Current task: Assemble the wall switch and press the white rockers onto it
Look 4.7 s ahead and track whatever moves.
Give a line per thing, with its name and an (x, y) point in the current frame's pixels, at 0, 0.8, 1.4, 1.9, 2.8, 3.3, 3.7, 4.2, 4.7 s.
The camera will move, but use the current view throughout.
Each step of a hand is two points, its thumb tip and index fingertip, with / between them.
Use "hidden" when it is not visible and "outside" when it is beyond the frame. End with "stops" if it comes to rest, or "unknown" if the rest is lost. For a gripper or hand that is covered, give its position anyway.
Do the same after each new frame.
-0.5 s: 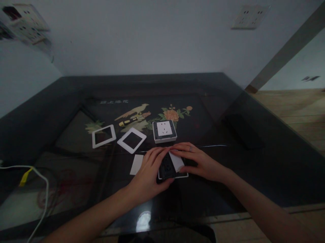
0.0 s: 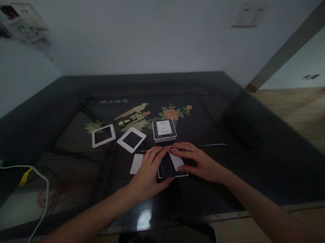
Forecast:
white switch rocker: (137, 163) (137, 163) (137, 163) (137, 163) (136, 164) (163, 161) (167, 162) stops
left hand: (169, 176)/(171, 148) (167, 176)/(170, 148) (168, 175)/(171, 148) (169, 176)/(171, 148) (136, 171)/(141, 153) (164, 169)/(164, 150) (167, 167)/(168, 151) (170, 169)/(171, 155) (168, 172)/(171, 157)
right hand: (178, 170)/(168, 151) (177, 171)/(168, 151) (176, 170)/(169, 150) (174, 157)/(168, 147) (178, 182)/(168, 149) (178, 178)/(168, 150) stops

